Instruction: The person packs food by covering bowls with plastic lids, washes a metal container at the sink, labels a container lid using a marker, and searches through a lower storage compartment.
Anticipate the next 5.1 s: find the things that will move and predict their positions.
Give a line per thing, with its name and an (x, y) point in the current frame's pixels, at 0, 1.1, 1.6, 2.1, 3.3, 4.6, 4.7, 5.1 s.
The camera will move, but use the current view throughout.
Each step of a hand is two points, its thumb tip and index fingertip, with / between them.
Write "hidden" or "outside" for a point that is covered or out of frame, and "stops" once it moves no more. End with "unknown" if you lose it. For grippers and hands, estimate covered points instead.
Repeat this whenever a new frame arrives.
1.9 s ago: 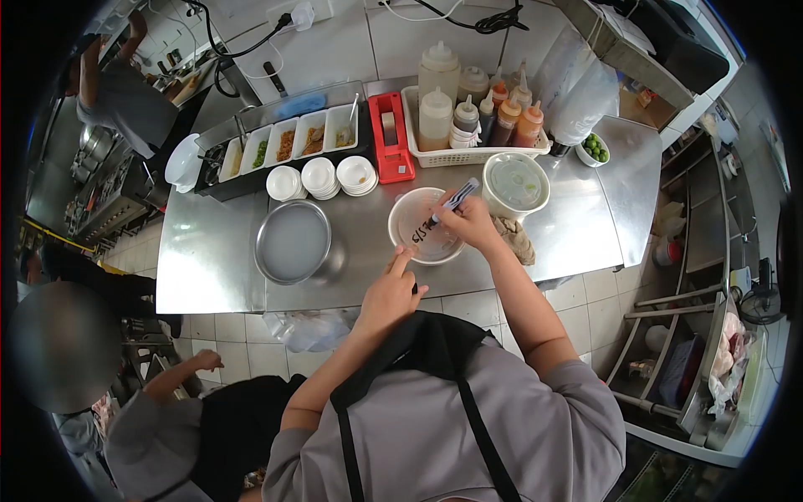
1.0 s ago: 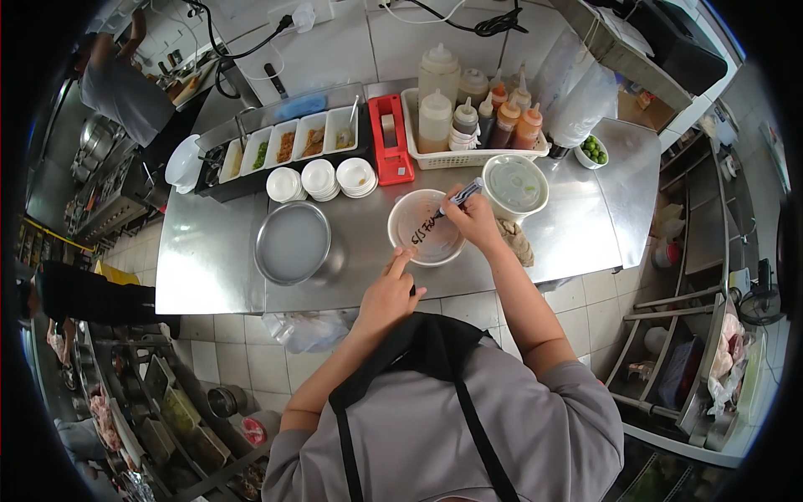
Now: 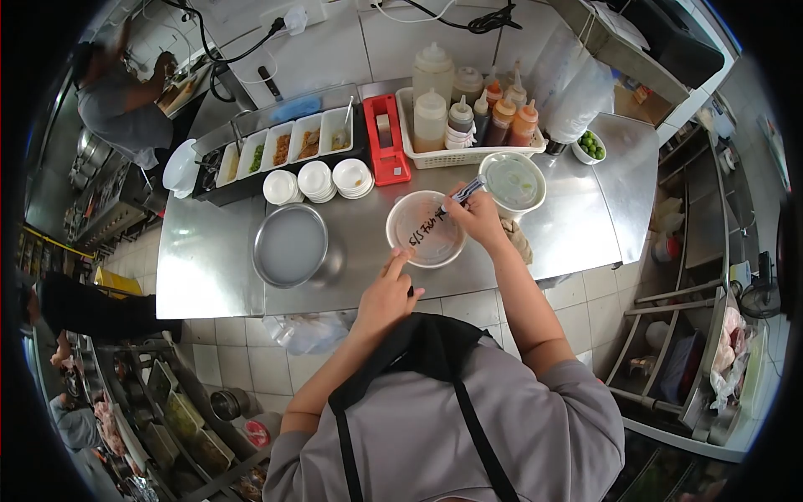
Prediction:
marker pen: (465, 192) (473, 189) (478, 187) (381, 250) hidden hidden hidden hidden
black marker cap: (410, 291) (410, 293) (399, 283) (373, 288) hidden hidden hidden hidden
left hand: (419, 293)/(404, 292) (422, 295)/(404, 293) (419, 283)/(399, 286) (398, 288)/(392, 280) (369, 337)/(372, 328) (452, 363)/(443, 357) (448, 359)/(438, 352) (443, 367)/(436, 358)
right hand: (451, 201)/(453, 205) (458, 196)/(463, 201) (456, 197)/(459, 200) (368, 284)/(371, 278) (449, 333)/(453, 339) (505, 254)/(496, 253) (504, 254)/(495, 254) (513, 306)/(506, 303)

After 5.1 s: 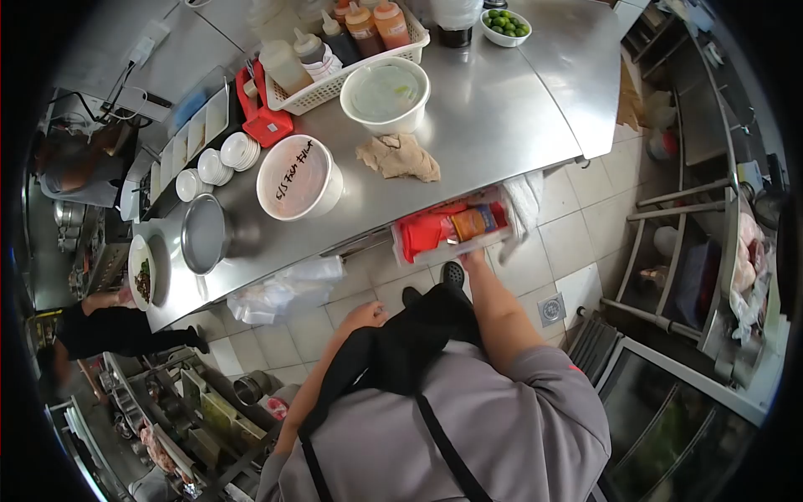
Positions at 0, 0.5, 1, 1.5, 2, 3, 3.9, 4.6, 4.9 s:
orange and blue packet: (473, 222) (473, 222) (473, 222) (473, 222) (473, 222) hidden (474, 248) (476, 243) (486, 243)
left hand: (386, 314)/(381, 305) (397, 308)/(394, 297) (434, 266)/(432, 256) (434, 256)/(423, 246) (458, 286)/(450, 276) (458, 309)/(451, 301) (473, 256)/(470, 251) (470, 238)/(459, 234) (472, 255)/(472, 253)
right hand: (469, 229)/(462, 227) (566, 245)/(569, 238) (441, 233)/(437, 227) (464, 201)/(456, 194) (468, 242)/(457, 238) (441, 235)/(437, 230) (443, 225)/(446, 219) (448, 217)/(453, 218) (448, 226)/(451, 223)

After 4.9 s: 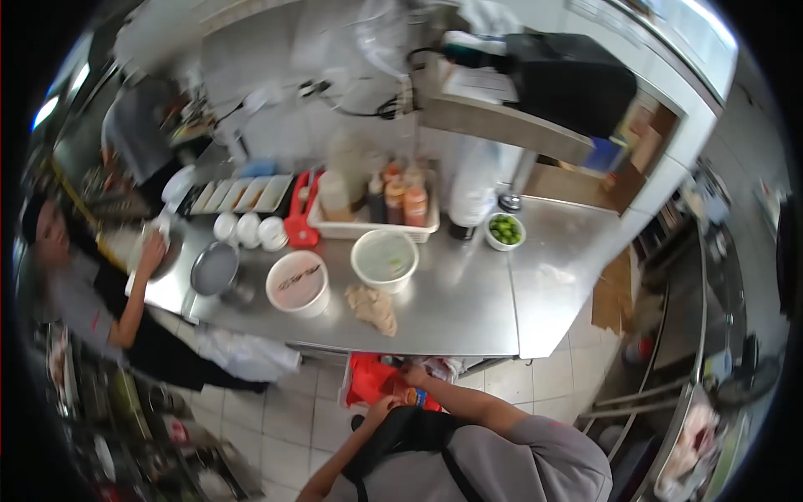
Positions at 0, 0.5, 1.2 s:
clear plastic bin with red bags: (395, 382) (398, 383) (428, 365)
left hand: (398, 402)/(400, 400) (384, 412)/(390, 413) (424, 358)/(424, 353)
right hand: (395, 374)/(398, 373) (390, 379)/(390, 375) (454, 374)/(453, 372)

